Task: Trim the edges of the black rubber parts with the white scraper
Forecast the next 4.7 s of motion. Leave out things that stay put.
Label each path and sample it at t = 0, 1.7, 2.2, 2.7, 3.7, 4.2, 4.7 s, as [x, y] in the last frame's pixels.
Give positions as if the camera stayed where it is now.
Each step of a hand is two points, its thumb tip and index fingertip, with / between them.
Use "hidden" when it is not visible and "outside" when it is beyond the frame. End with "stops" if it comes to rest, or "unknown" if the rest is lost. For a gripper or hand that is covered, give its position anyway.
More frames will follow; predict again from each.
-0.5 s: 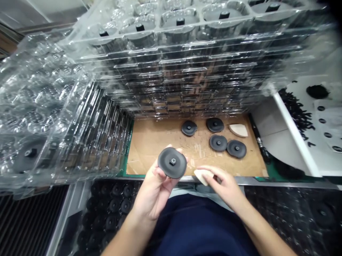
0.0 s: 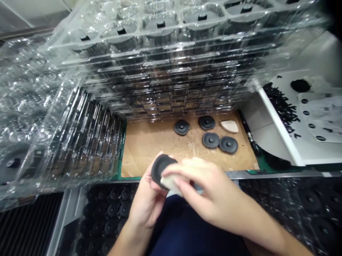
black rubber oval part: [162, 169] hidden [175, 183] [158, 172] [170, 174] [177, 175] [172, 178]
white triangular scraper: [172, 183] hidden hidden [147, 151] [149, 169] hidden hidden
right hand: [167, 173]/[154, 169] [182, 179]/[168, 189] [184, 169]/[163, 180] [171, 161]/[154, 155] [160, 170]/[145, 163] [191, 164]/[174, 159] [173, 162]/[155, 161]

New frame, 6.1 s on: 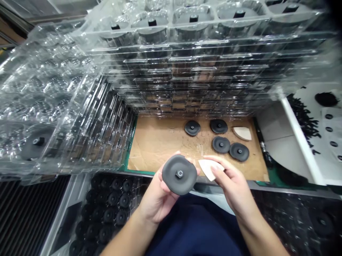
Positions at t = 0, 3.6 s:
white triangular scraper: [209, 169] [187, 152]
right hand: [210, 164]/[203, 158] outside

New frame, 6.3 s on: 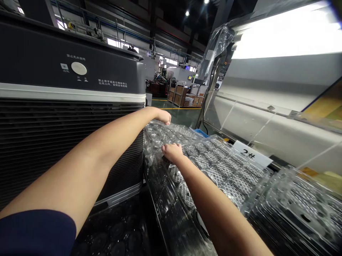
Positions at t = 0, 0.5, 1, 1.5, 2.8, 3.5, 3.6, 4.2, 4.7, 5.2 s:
clear plastic tray: [174, 135] [195, 123] [249, 140] outside outside outside outside stops
left hand: [172, 126]/[172, 124] [175, 120]/[175, 121] [146, 173]/[135, 142] outside unknown
right hand: [161, 149]/[163, 145] [195, 119]/[190, 122] [252, 198]/[249, 163] unknown

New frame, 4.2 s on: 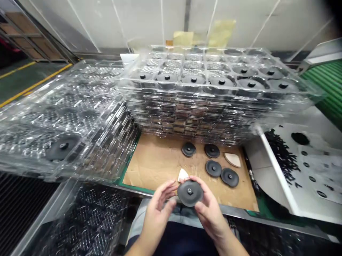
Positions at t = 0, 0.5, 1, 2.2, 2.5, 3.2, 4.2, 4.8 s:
white triangular scraper: [183, 175] [183, 175] [183, 175] [172, 176] [175, 175] [182, 186] [189, 175] [176, 193]
black rubber oval part: [190, 193] [180, 193] [160, 181] [184, 175] [183, 178] [180, 176] [169, 169] [172, 183]
left hand: [176, 202]/[175, 184] [177, 205]/[171, 173] [147, 181]/[155, 167] [187, 185]/[188, 168] [184, 186]/[187, 167] [174, 171]/[178, 155] [161, 163]/[167, 157] [181, 184]/[178, 168]
right hand: [196, 206]/[188, 180] [178, 209]/[183, 175] [191, 189]/[191, 194] [186, 184]/[175, 172] [187, 186]/[178, 171] [188, 180]/[181, 171] [188, 176]/[186, 170] [175, 180]/[166, 178]

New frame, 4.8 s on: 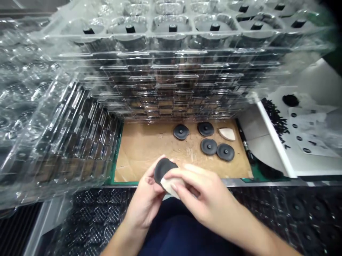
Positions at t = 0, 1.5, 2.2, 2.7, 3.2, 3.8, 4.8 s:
white triangular scraper: [170, 186] hidden [140, 179] [177, 173] [172, 155] [185, 172] hidden
black rubber oval part: [166, 171] [159, 192] [150, 166] [166, 174] [179, 182] [160, 175] [156, 188]
left hand: [174, 177]/[169, 155] [146, 185]/[162, 161] [154, 174]/[154, 156] [157, 185]/[163, 157] [173, 186]/[184, 164] [149, 184]/[163, 160] [150, 197]/[161, 162]
right hand: [165, 176]/[154, 176] [150, 169]/[133, 174] [145, 172]/[134, 174] [182, 170]/[171, 168] [190, 166]/[171, 164] [186, 176]/[184, 167] [161, 173]/[143, 178]

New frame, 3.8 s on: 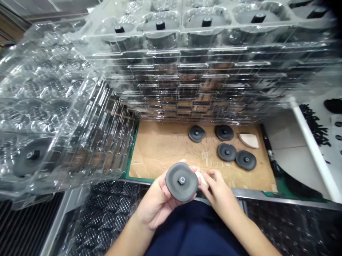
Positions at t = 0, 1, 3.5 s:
black rubber oval part: [182, 181] [178, 195] [166, 171]
left hand: [172, 190]/[184, 165] [176, 206]/[181, 167] [167, 186]/[168, 160]
right hand: [201, 181]/[199, 171] [190, 183]/[169, 185] [171, 189]/[158, 185]

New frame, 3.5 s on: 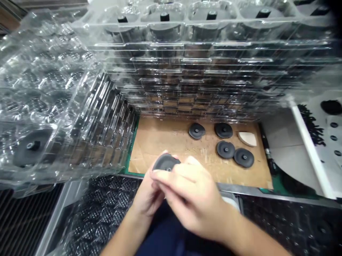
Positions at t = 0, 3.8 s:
black rubber oval part: [167, 166] outside
left hand: [167, 179]/[168, 155] [183, 199]/[188, 174]
right hand: [172, 181]/[159, 178] outside

